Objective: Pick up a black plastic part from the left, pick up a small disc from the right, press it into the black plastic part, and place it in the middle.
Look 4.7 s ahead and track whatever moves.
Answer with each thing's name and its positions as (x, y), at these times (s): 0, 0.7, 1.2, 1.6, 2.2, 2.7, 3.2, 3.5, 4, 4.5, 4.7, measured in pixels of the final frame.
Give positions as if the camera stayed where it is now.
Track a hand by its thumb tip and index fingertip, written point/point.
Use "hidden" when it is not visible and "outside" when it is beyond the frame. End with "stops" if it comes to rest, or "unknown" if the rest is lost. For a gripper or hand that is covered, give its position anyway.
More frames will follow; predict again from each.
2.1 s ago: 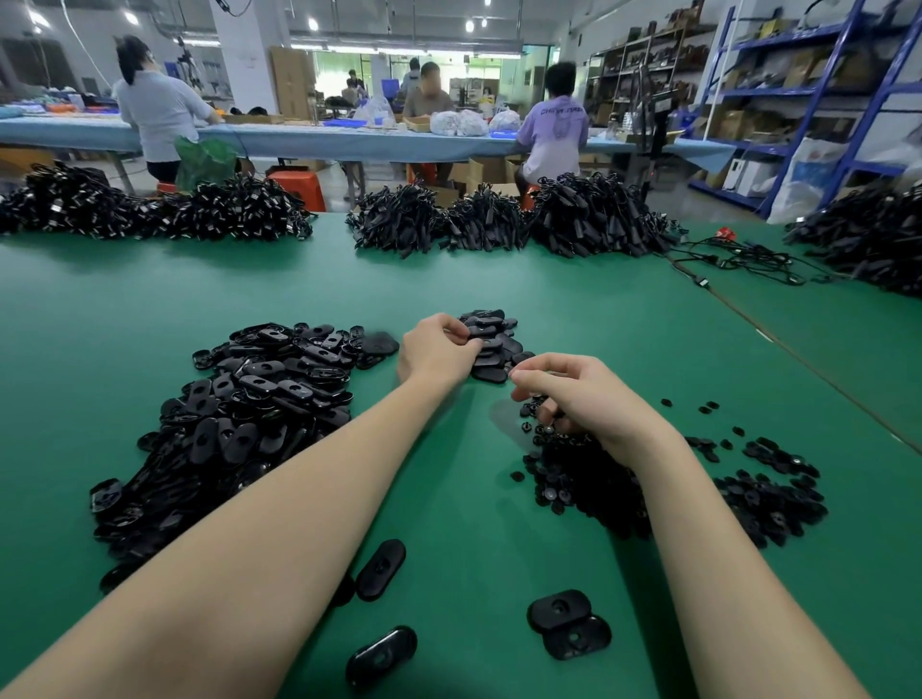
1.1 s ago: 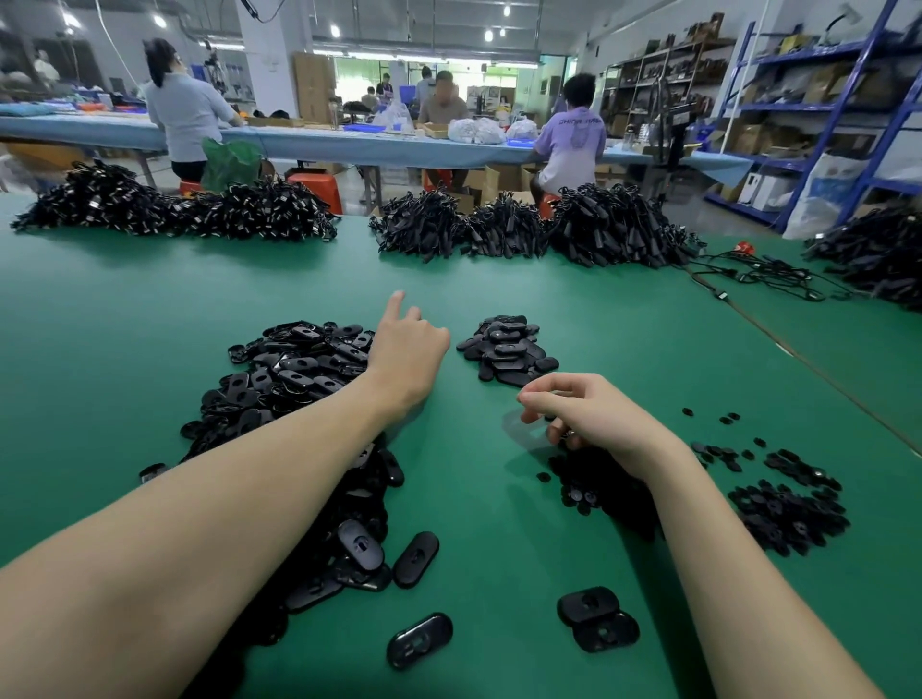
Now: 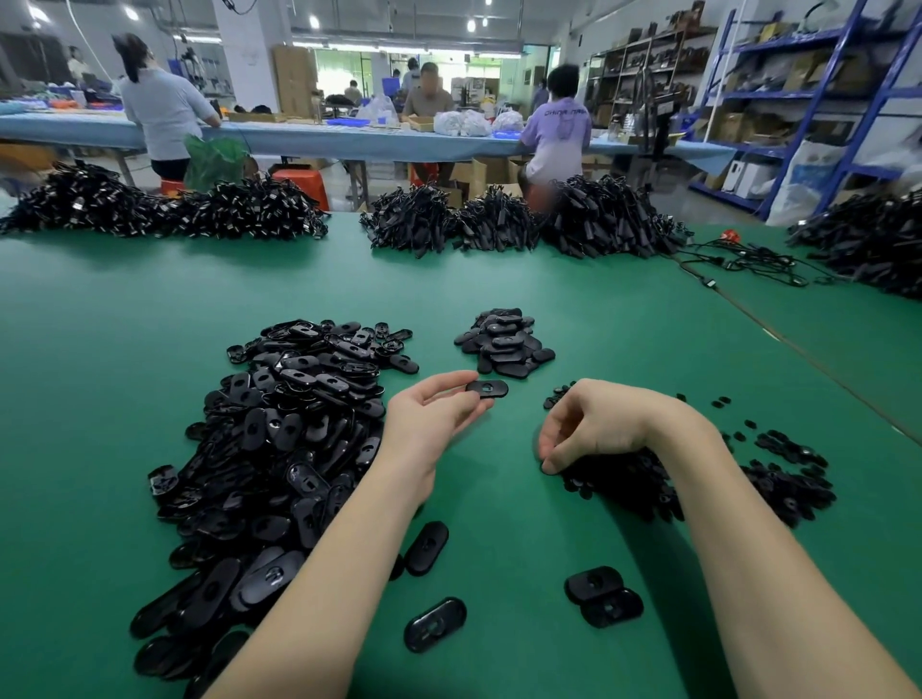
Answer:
left hand: (476, 403)/(476, 382) (486, 395)/(485, 392) (474, 382)/(477, 368) (480, 381)/(485, 368) (489, 384)/(494, 371) (489, 386)/(494, 374) (496, 414)/(496, 400) (497, 414)/(494, 401) (492, 417)/(492, 401) (501, 412)/(497, 401) (499, 409)/(498, 398)
right hand: (541, 471)/(541, 458) (505, 405)/(509, 407) (506, 383)/(504, 378) (504, 382)/(505, 379) (502, 379)/(503, 377) (502, 383)/(508, 374) (501, 408)/(506, 400) (506, 410)/(507, 406) (505, 412)/(508, 404) stops

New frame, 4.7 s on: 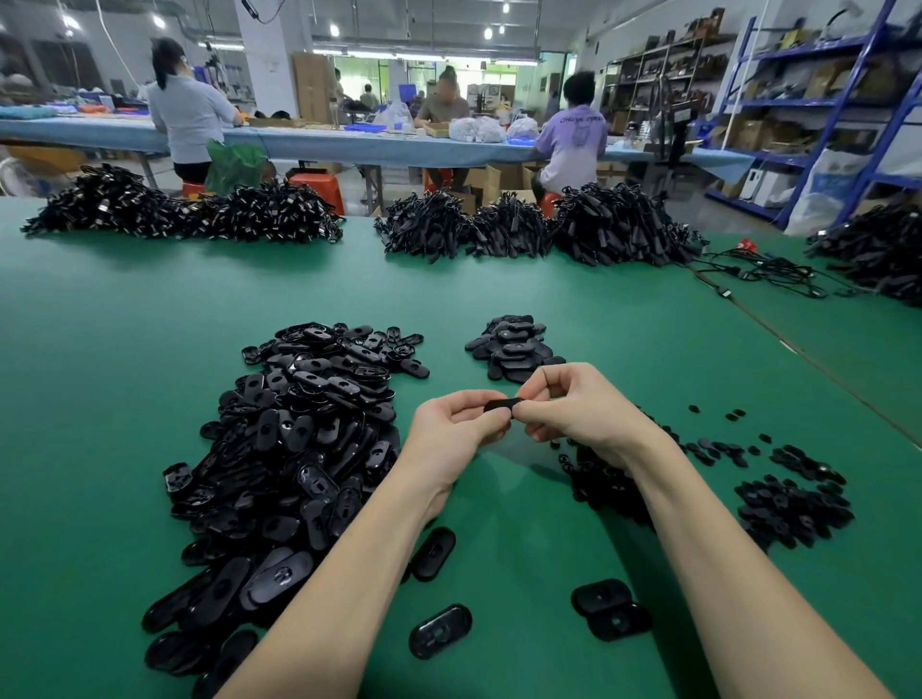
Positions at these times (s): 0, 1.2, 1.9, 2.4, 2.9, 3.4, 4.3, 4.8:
black oval plastic part: (503, 405) (518, 356) (511, 336) hidden hidden hidden hidden hidden
black oval plastic part: (413, 369) (413, 369) (413, 369) (438, 376) (466, 385) (498, 394) (487, 385) (474, 381)
left hand: (509, 417)/(508, 405) (525, 361)/(517, 352) (515, 339)/(508, 328) (428, 392)/(428, 374) (438, 366)/(452, 361) (491, 390)/(496, 379) (491, 397)/(479, 385) (470, 385)/(463, 371)
right hand: (516, 413)/(521, 406) (539, 377)/(541, 381) (527, 400)/(529, 404) (498, 419)/(502, 421) (501, 418)/(505, 421) (545, 429)/(551, 421) (498, 388)/(493, 380) (495, 379)/(495, 376)

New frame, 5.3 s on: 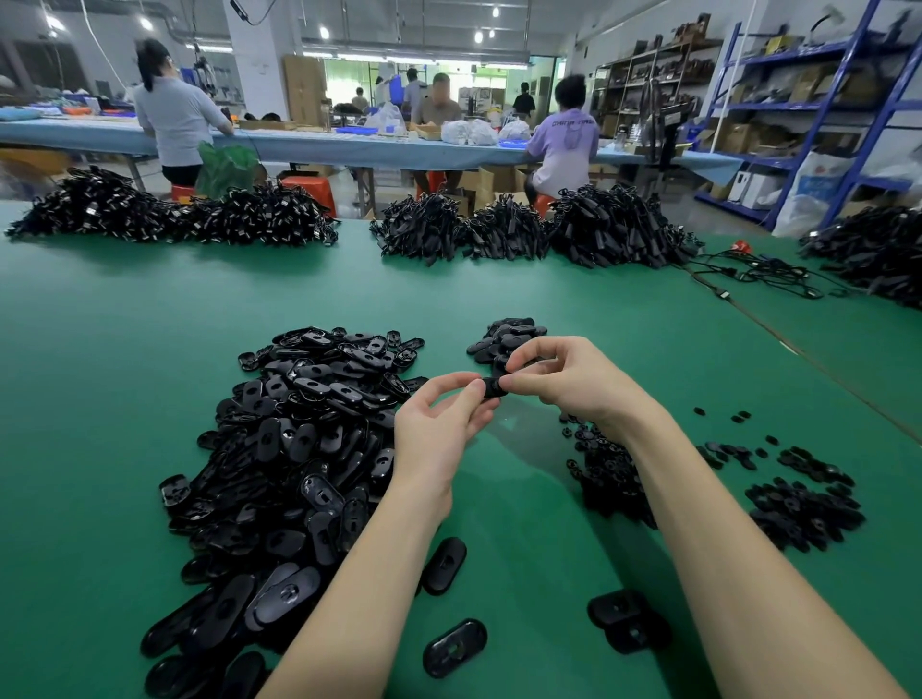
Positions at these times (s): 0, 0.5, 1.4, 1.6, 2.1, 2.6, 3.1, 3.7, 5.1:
black oval plastic part: (491, 386) (491, 388) (486, 397) (484, 404) (487, 407) (496, 394) (520, 330) (520, 341) hidden
left hand: (479, 383)/(479, 380) (481, 384)/(481, 379) (486, 403)/(473, 390) (488, 412)/(474, 396) (493, 416)/(479, 403) (497, 414)/(488, 393) (518, 336)/(510, 328) (513, 349)/(508, 349) (495, 399)/(494, 392)
right hand: (500, 379)/(510, 372) (496, 383)/(511, 378) (490, 396)/(492, 391) (493, 405)/(498, 402) (501, 409)/(509, 407) (507, 393)/(509, 386) (522, 384)/(527, 393) (527, 391)/(526, 398) (561, 430)/(560, 424)

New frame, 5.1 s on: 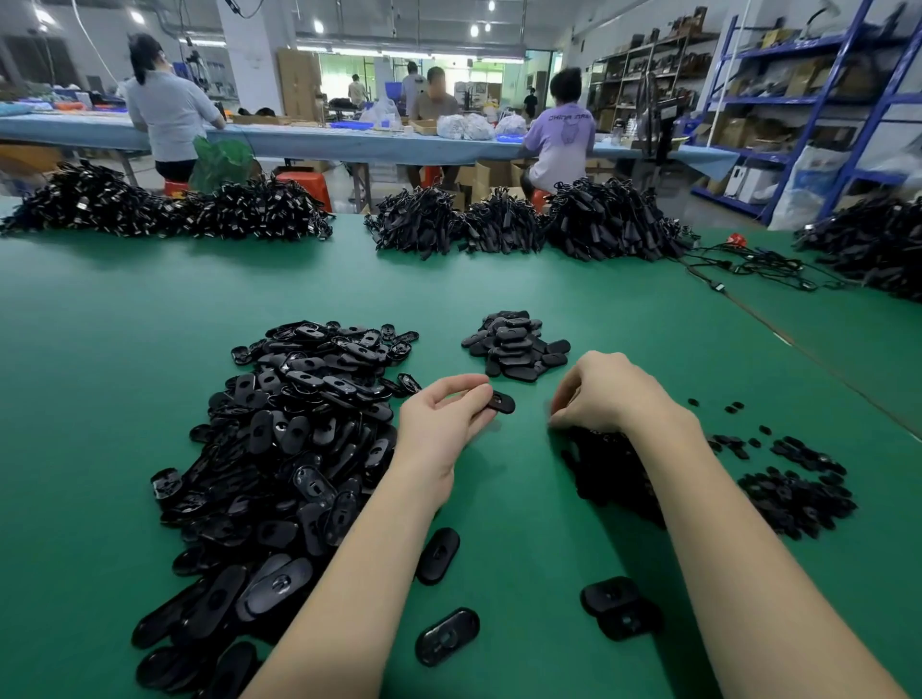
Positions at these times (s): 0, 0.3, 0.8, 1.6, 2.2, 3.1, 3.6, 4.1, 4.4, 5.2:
black oval plastic part: (497, 401) (489, 392) (483, 381) (487, 376) (487, 378) (487, 383) (478, 389) (477, 395) (490, 397) (513, 321)
small black disc: hidden (554, 406) (508, 380) (496, 374) hidden hidden hidden hidden hidden hidden
left hand: (489, 391)/(487, 383) (476, 388)/(476, 376) (476, 400)/(476, 374) (494, 393)/(487, 366) (492, 394)/(488, 366) (487, 397)/(486, 376) (483, 403)/(477, 386) (480, 405)/(474, 393) (492, 406)/(492, 391) (513, 317)/(505, 315)
right hand: (555, 422)/(554, 415) (563, 399)/(542, 405) (512, 384)/(509, 376) (497, 382)/(499, 373) (495, 385)/(495, 378) (491, 393)/(495, 380) (488, 393)/(494, 390) (490, 403)/(497, 401) (500, 398)/(503, 387) (520, 388)/(521, 394)

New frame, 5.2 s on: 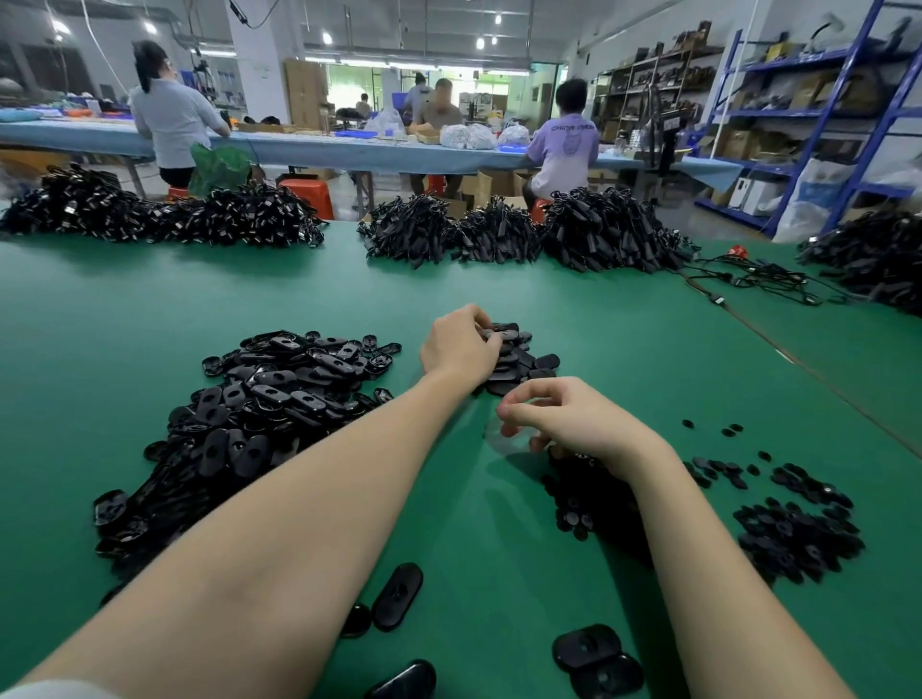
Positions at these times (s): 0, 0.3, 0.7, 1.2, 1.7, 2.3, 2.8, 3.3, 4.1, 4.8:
black oval plastic part: (382, 395) (382, 395) (407, 400) (440, 406) (475, 413) (470, 396) (464, 390) (466, 383) (472, 384) (460, 392)
small black disc: hidden hidden hidden hidden hidden (511, 388) (488, 387) (473, 386) hidden hidden
left hand: (498, 330)/(490, 327) (482, 388)/(469, 372) (453, 432)/(436, 412) (437, 410)/(447, 412) (457, 421)/(479, 402) (469, 416)/(471, 392) (474, 402)/(460, 386) (453, 376)/(451, 371) (465, 382)/(465, 378) (456, 405)/(461, 386)
right hand: (500, 407)/(501, 414) (501, 411)/(503, 417) (491, 418)/(492, 424) (500, 412)/(501, 420) (551, 413)/(543, 415) (511, 392)/(515, 388) (488, 388)/(486, 376) (474, 390)/(480, 384) (476, 385)/(481, 383) (461, 397)/(467, 390)

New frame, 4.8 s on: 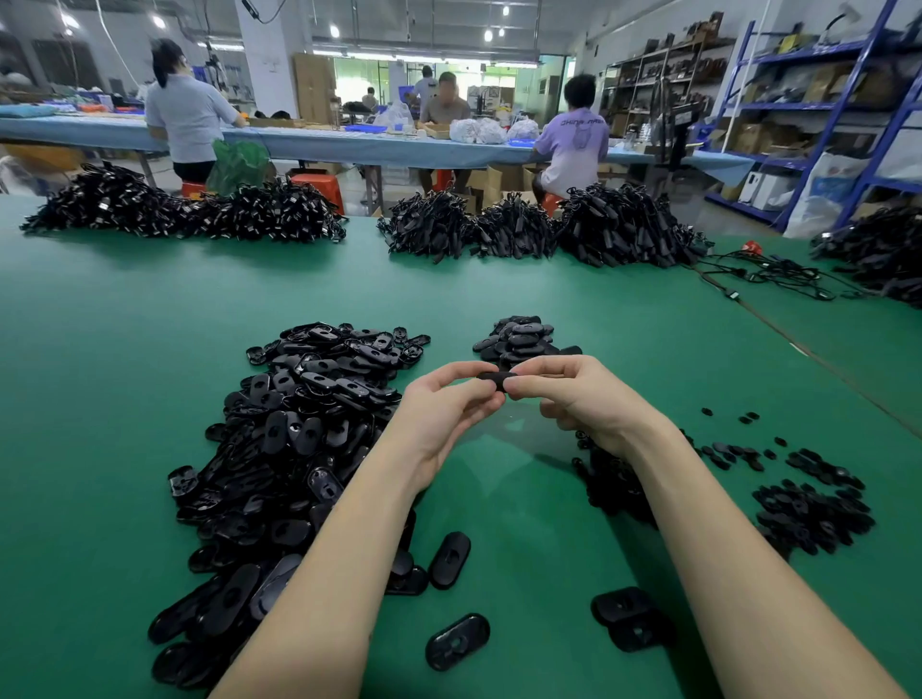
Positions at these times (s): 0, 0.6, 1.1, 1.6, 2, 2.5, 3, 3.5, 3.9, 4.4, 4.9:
black oval plastic part: (497, 379) (495, 388) (498, 391) (500, 390) (502, 387) (486, 364) stops
black oval plastic part: hidden hidden hidden hidden hidden hidden hidden hidden (492, 388) (506, 405) (501, 395)
left hand: (493, 392)/(497, 374) (499, 403)/(499, 387) (500, 405)/(499, 392) (503, 406)/(501, 394) (507, 399)/(506, 382) (495, 354)/(478, 365) (448, 359)/(460, 355) (453, 394)/(443, 387) (479, 392)/(482, 396) (488, 408)/(498, 400) (490, 405)/(491, 394)
right hand: (499, 383)/(504, 377) (504, 395)/(515, 394) (506, 399)/(520, 395) (509, 399)/(525, 395) (512, 394)/(526, 389) (531, 377)/(530, 377) (532, 378)/(529, 383) (519, 393)/(518, 399) (532, 400)/(532, 411) (558, 471)/(556, 449) (537, 384)/(532, 372)

